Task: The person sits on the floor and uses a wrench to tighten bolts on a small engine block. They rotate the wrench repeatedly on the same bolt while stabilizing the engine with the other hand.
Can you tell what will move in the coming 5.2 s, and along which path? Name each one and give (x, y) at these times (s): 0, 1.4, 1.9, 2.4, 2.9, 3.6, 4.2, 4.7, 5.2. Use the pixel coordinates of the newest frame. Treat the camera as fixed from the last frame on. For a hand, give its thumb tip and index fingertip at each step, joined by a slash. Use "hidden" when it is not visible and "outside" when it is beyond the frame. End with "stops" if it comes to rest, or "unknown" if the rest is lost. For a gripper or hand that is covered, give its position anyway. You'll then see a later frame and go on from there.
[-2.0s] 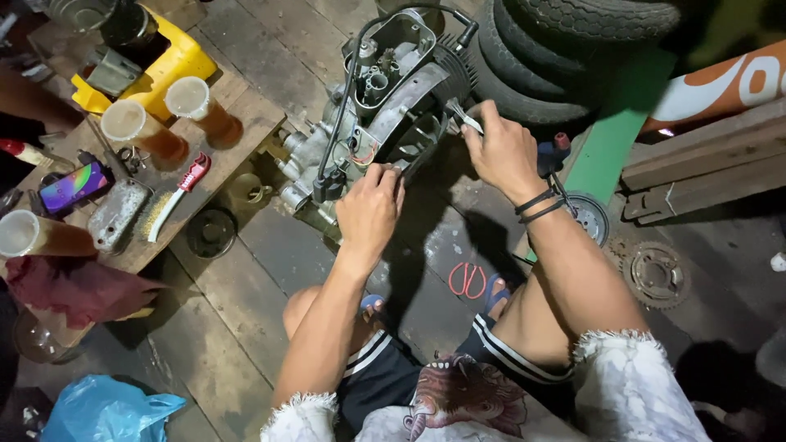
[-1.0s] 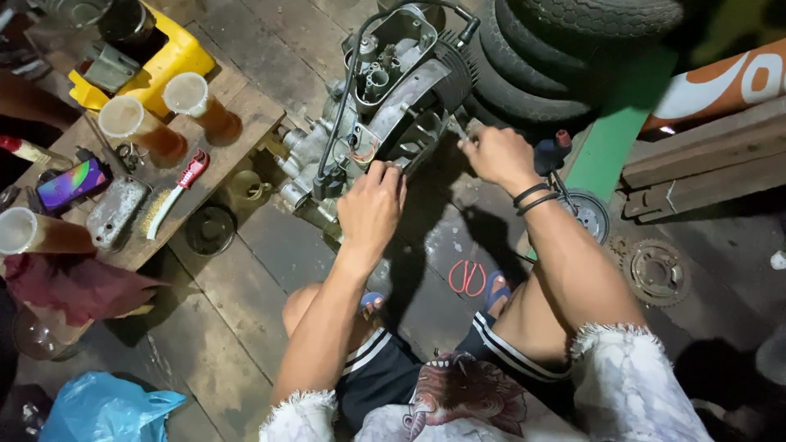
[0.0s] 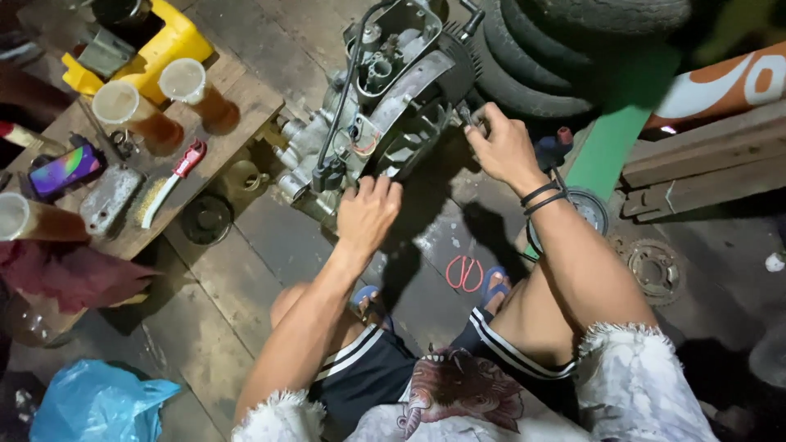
small metal wrench: (468, 118) (446, 132) (444, 127) (443, 133) (446, 126) (442, 126) (446, 125) (444, 130) (443, 133)
left hand: (389, 195)/(389, 195) (388, 193)/(393, 178) stops
right hand: (469, 126)/(478, 120) (448, 141)/(455, 139) (451, 148)/(463, 147) (448, 137)/(458, 135) (448, 137)/(460, 137) (442, 136)/(455, 138) (448, 135)/(455, 130) (445, 143)/(458, 142) (443, 145)/(455, 142)

